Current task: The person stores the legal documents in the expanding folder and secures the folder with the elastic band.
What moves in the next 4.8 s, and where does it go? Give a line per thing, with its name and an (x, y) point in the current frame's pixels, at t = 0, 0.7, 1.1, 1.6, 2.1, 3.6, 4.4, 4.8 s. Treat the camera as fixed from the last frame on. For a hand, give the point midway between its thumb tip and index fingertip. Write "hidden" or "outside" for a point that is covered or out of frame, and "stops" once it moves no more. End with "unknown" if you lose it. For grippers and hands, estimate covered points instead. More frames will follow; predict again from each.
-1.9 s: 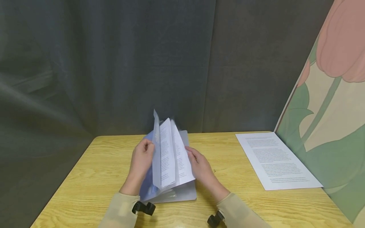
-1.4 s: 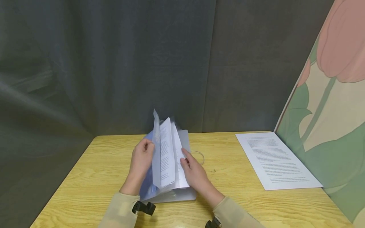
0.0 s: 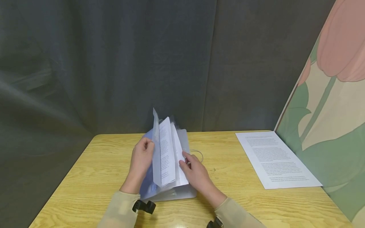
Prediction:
right hand: (185, 157) (187, 156) (187, 157) (187, 158) (187, 159) (195, 153) (228, 143) (242, 143)

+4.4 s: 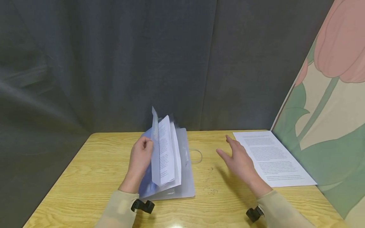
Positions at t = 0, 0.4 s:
right hand: (227, 143) (240, 143)

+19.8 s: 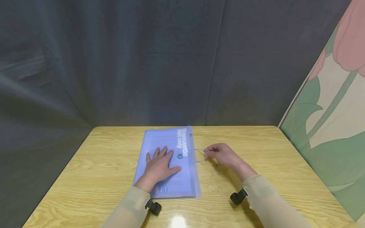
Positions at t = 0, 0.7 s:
right hand: (210, 152) (200, 148)

